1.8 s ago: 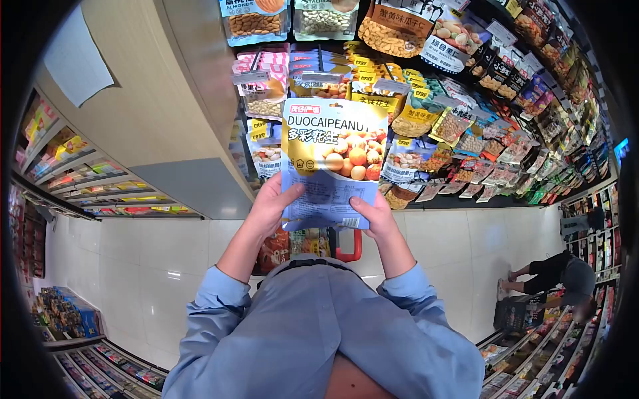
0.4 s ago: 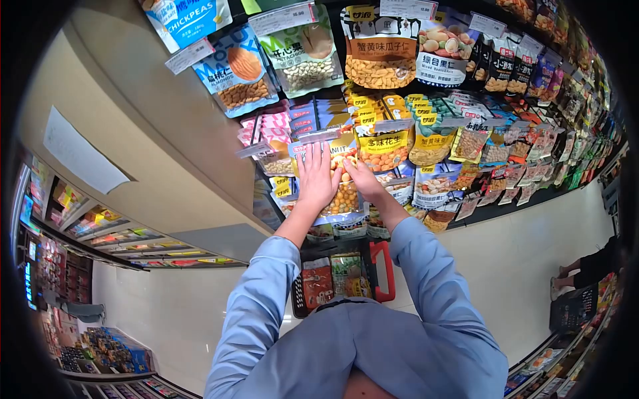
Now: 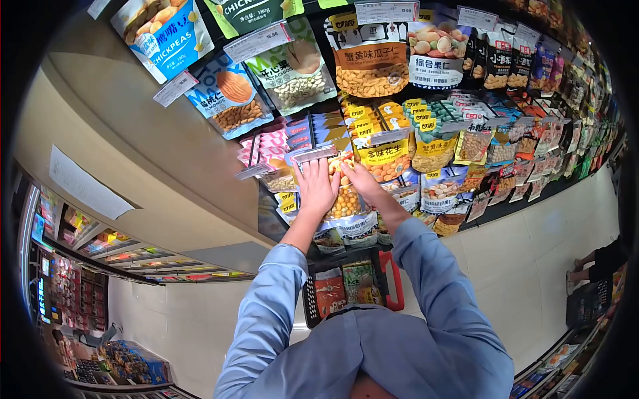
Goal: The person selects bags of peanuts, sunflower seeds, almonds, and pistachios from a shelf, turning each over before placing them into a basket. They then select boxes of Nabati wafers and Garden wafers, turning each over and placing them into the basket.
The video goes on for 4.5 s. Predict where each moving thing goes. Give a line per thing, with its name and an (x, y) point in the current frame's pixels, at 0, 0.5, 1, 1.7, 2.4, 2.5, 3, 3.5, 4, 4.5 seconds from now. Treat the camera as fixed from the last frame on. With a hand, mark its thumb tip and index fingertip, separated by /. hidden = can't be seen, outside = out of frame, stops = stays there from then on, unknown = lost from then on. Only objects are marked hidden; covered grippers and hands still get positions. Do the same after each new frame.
blue and white Duocai peanut bag: (327, 186) (321, 160) stops
yellow multi-flavored peanut bag: hidden (364, 290) (365, 291) (357, 291) (359, 291) (360, 293) (352, 301) (307, 310) (270, 352) (261, 347)
left hand: (338, 174)/(324, 154) (339, 195)/(327, 173) (321, 314)/(321, 311) (326, 318)/(326, 314) (331, 319)/(331, 314) (332, 320)/(332, 315) (347, 303)/(347, 286) (325, 259)/(330, 250) (295, 262)/(310, 246) (315, 263)/(331, 252)
right hand: (343, 163)/(335, 165) (359, 193)/(364, 187) (369, 305)/(374, 301) (370, 294)/(371, 293) (371, 294)/(369, 293) (372, 294)/(372, 292) (361, 292)/(360, 290) (426, 252)/(382, 237) (373, 266)/(363, 257) (330, 304)/(340, 252)

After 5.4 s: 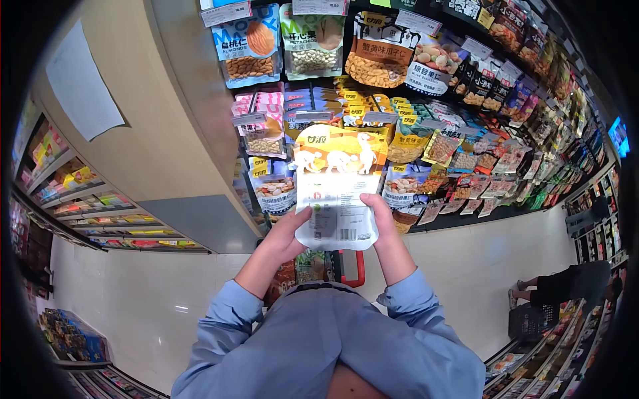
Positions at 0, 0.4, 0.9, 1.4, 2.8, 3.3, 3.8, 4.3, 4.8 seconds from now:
yellow multi-flavored peanut bag: (338, 187) (334, 175) (368, 173) (383, 142) stops
left hand: (306, 207)/(320, 202) (320, 204)/(327, 196) (373, 194)/(366, 168) (386, 153)/(386, 128) (386, 140)/(381, 121) (386, 142)/(381, 121) (384, 142)/(381, 121) (384, 146)/(380, 124) (382, 141)/(379, 120)
right hand: (362, 196)/(349, 188) (347, 187)/(367, 158) (373, 162)/(366, 161) (389, 126)/(381, 126) (385, 127)/(378, 126) (388, 129)/(381, 127) (387, 130)/(379, 128) (387, 132)/(380, 132) (388, 127)/(381, 125)

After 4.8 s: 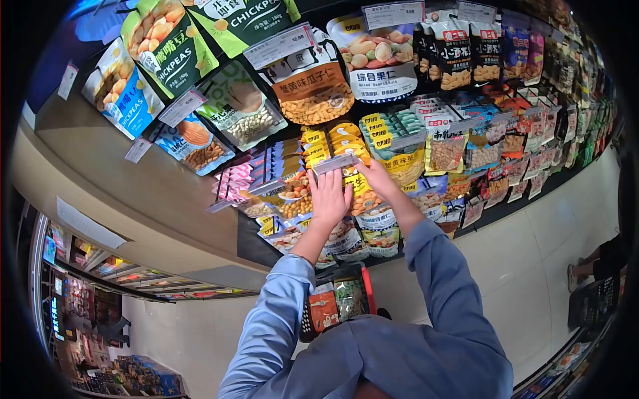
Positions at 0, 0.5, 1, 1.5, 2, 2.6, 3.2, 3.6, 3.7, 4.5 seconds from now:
brown and white sunflower seed bag: hidden hidden hidden (353, 301) (346, 302) (292, 305) (273, 276) (270, 274) (269, 273) (281, 278)
left hand: (350, 186)/(336, 164) (352, 185)/(342, 163) (350, 255)/(342, 235) (337, 324)/(335, 317) (329, 327)/(330, 321) (285, 302)/(288, 303) (246, 284)/(258, 275) (252, 297)/(268, 289) (251, 295)/(267, 288) (299, 337)/(280, 312)
right hand: (356, 163)/(351, 161) (354, 161)/(350, 161) (359, 239)/(363, 233) (353, 313)/(359, 308) (353, 314)/(355, 315) (305, 306)/(297, 298) (303, 284)/(296, 280) (297, 286)/(295, 275) (296, 287)/(301, 267) (301, 292)/(294, 276)

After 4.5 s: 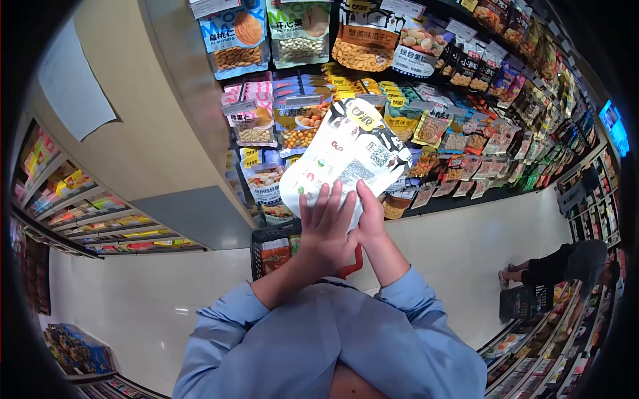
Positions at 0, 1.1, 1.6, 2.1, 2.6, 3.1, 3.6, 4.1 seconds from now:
brown and white sunflower seed bag: (344, 165) (325, 170) (330, 191) (356, 172) (390, 82) (395, 49) (389, 46) (386, 49)
left hand: (352, 233)/(351, 194) (308, 171)/(314, 170) (312, 186)/(320, 188) (336, 162)/(345, 165) (389, 76)/(386, 44) (402, 42)/(403, 17) (398, 37)/(398, 15) (394, 39)/(398, 16)
right hand: (361, 182)/(343, 173) (348, 147)/(339, 145) (356, 175)/(345, 178) (386, 164)/(372, 167) (407, 73)/(394, 75) (406, 42)/(394, 41) (401, 41)/(390, 40) (400, 43)/(391, 43)

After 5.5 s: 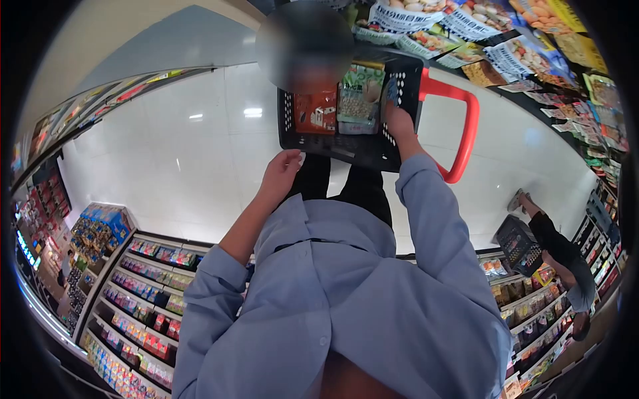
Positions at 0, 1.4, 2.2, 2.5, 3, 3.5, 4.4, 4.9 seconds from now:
green pistachio bag: (359, 94) (359, 94) (359, 94) (359, 94) (359, 94) (359, 94) (360, 101) (371, 109)

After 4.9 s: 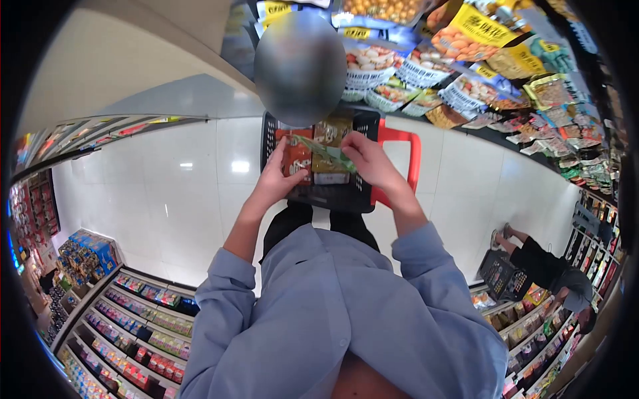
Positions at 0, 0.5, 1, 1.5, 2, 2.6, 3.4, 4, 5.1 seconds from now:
green pistachio bag: (324, 155) (403, 132) (450, 140) hidden hidden hidden hidden hidden hidden
black shopping basket with red handle: (318, 158) (318, 158) (318, 158) (318, 158) (318, 158) (318, 158) (303, 162) (228, 170) (170, 171)
left hand: (301, 170)/(288, 143) (365, 172)/(374, 159) (419, 172)/(429, 156) unknown
right hand: (346, 149)/(347, 149) (479, 131)/(445, 105) (507, 169)/(484, 138) unknown

